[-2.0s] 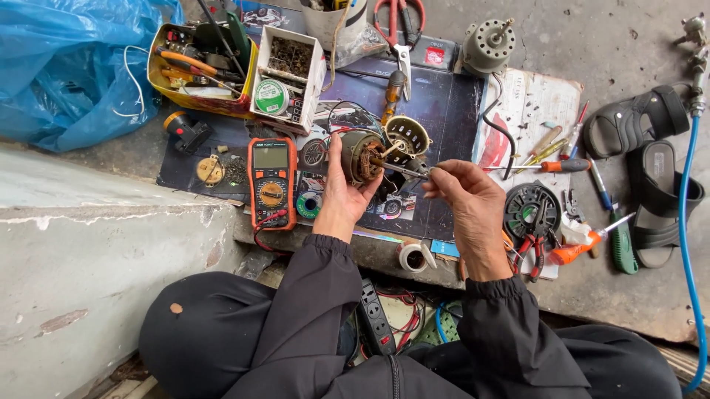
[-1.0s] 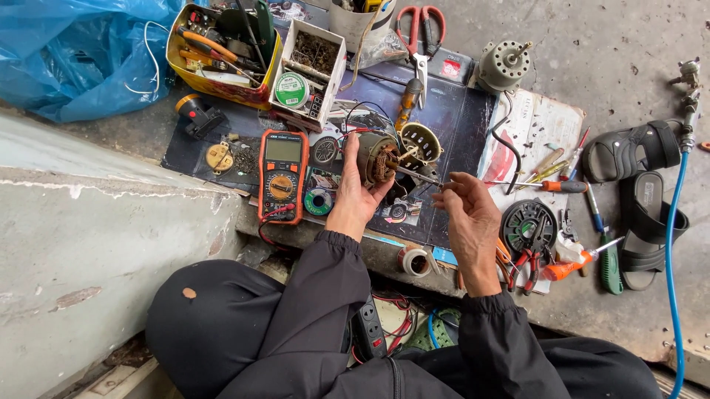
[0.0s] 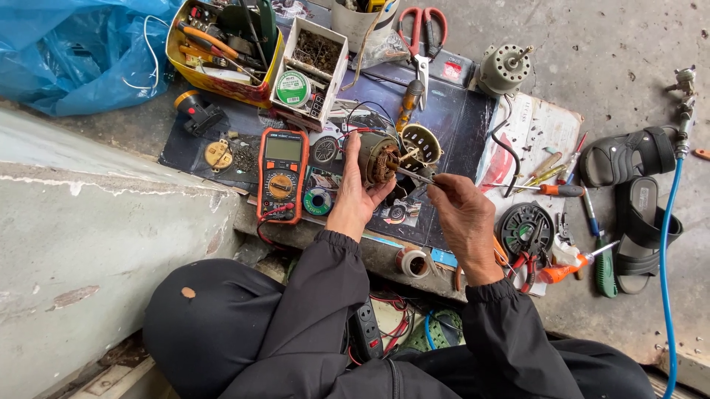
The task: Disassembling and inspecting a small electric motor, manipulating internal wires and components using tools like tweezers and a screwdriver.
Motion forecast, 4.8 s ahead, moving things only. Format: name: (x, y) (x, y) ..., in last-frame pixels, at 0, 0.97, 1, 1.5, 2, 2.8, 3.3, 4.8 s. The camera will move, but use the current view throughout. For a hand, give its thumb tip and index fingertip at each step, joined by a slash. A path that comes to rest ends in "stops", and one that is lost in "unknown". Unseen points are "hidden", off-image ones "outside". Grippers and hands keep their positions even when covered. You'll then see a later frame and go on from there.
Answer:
small electric motor with copper windings and shaft: (378, 158) (383, 163) (383, 164) (385, 179) stops
left hand: (355, 129)/(362, 149) (360, 130)/(371, 152) (361, 131)/(371, 152) (375, 149)/(370, 170) (371, 153)/(363, 173) (377, 193)/(365, 190) (380, 205)/(360, 193) (385, 209)/(386, 178)
right hand: (431, 188)/(437, 176) (408, 184)/(431, 155) (411, 184)/(435, 156) (464, 220)/(472, 210) (458, 225)/(461, 217) (476, 280)/(476, 269) (451, 237)/(450, 224) (397, 204)/(398, 207)

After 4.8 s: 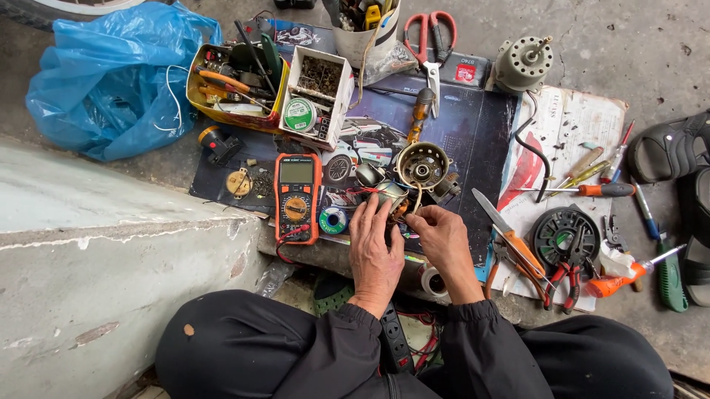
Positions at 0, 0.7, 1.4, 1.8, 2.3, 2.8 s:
left hand: (394, 228)/(391, 198) (397, 225)/(393, 200) (396, 223)/(393, 202) (396, 226)/(391, 204) (355, 227)/(351, 209) (317, 176)/(313, 160)
right hand: (410, 220)/(412, 223) (410, 214)/(410, 219) (410, 212)/(407, 217) (411, 213)/(407, 217) (449, 232)/(449, 223) (508, 195)/(515, 171)

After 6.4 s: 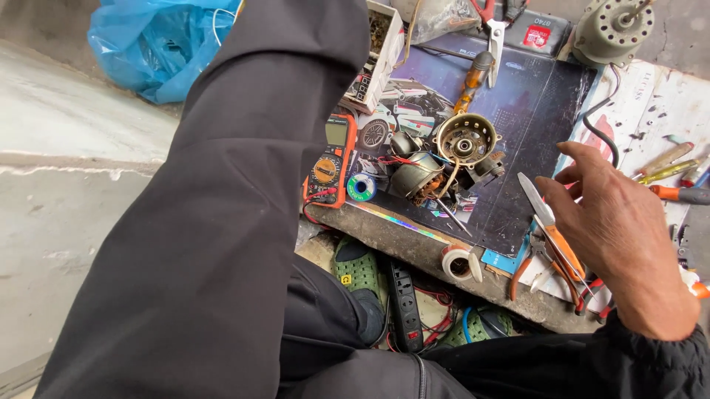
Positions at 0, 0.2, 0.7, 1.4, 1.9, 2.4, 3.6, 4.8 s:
thin white cable tie: hidden hidden outside (459, 137) (473, 284) (423, 256) (465, 255) (467, 245)
left hand: outside/(396, 4) outside outside (450, 257)/(447, 250) (445, 305)/(441, 299) (430, 284)/(430, 274) (409, 238)/(405, 215) (423, 237)/(424, 200)
right hand: (545, 189)/(566, 152) (524, 210)/(537, 173) (435, 23)/outside (477, 226)/(439, 238) (450, 295)/(448, 288) (425, 310)/(428, 306) (475, 327)/(477, 308) (486, 317)/(485, 304)

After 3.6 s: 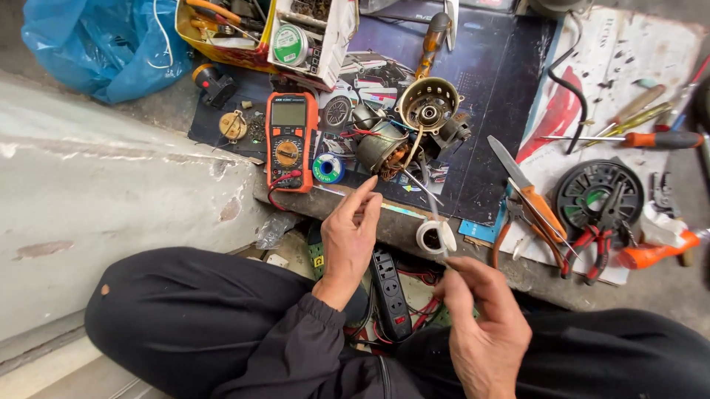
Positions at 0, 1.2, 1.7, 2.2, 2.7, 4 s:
small electric motor with copper windings and shaft: (383, 151) (383, 151) (388, 153) (390, 161) (388, 166) (393, 170)
thin white cable tie: (434, 211) (444, 208) (438, 213) (444, 225) (455, 241) (414, 227)
left hand: (380, 203)/(375, 182) (397, 204)/(393, 164) (389, 193)/(384, 170) (381, 182)/(386, 179) (373, 189)/(372, 190) (359, 236)/(372, 210)
right hand: (450, 282)/(450, 263) (467, 278)/(467, 266) (454, 274)/(454, 260) (459, 282)/(454, 268) (467, 292)/(462, 278) (428, 280)/(428, 263)

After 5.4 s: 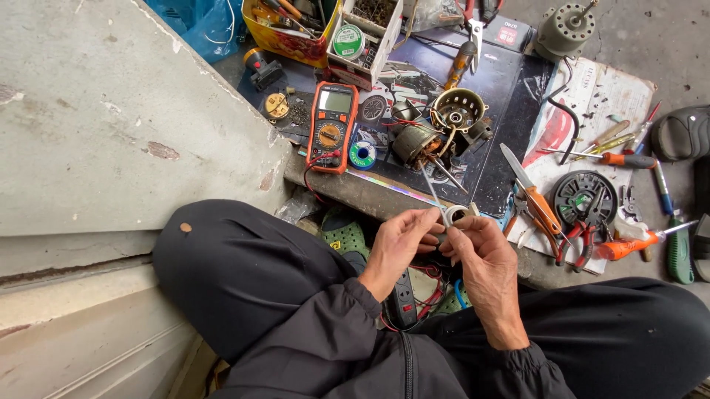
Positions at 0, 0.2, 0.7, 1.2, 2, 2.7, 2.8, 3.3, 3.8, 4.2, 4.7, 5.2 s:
thin white cable tie: (434, 194) (419, 194) (489, 182) (483, 179) (477, 179) (471, 179) (470, 178) (466, 175) (475, 161) (476, 170) (467, 176) (463, 179)
left hand: (434, 219)/(435, 214) (431, 218)/(438, 220) (419, 180)/(413, 167) (423, 176)/(413, 158) (424, 175)/(415, 157) (420, 186)/(416, 181) (419, 183)/(417, 190) (403, 178)/(407, 184) (410, 169)/(410, 175) (419, 167)/(411, 163) stops
right hand: (451, 236)/(451, 228) (445, 238)/(444, 231) (496, 229)/(499, 220) (494, 223)/(494, 214) (488, 222)/(487, 214) (482, 223)/(482, 214) (482, 223)/(482, 216) (479, 215)/(480, 206) (488, 198)/(485, 194) (492, 212)/(490, 206) (487, 224)/(486, 215) (484, 226)/(482, 219)

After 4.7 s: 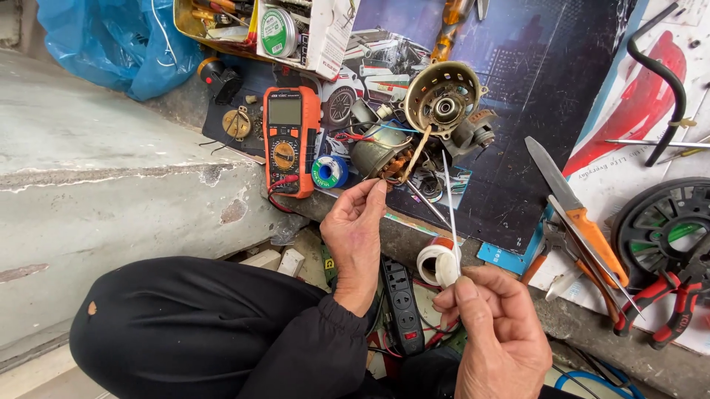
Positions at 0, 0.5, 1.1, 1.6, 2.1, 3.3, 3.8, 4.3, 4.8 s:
small electric motor with copper windings and shaft: (382, 153) (382, 153) (382, 153) (382, 153) (382, 153) (382, 153) (377, 158) (372, 156) (359, 169)
thin white cable tie: (450, 208) (445, 212) (444, 216) (444, 218) (444, 218) (372, 231) (332, 249) (344, 253) (346, 255)
left hand: (381, 191)/(379, 184) (378, 191)/(378, 188) (376, 197)/(375, 195) (374, 199)/(372, 198) (379, 199)/(377, 195) (341, 247)/(388, 226) (323, 244)/(351, 229) (337, 250)/(365, 238) (316, 239)/(358, 220)
right hand: (466, 291)/(473, 271) (461, 294)/(468, 277) (459, 296)/(466, 279) (459, 296)/(466, 280) (459, 297)/(465, 281) (398, 294)/(399, 279) (389, 208)/(398, 195) (381, 183)/(384, 170) (321, 298)/(338, 251)

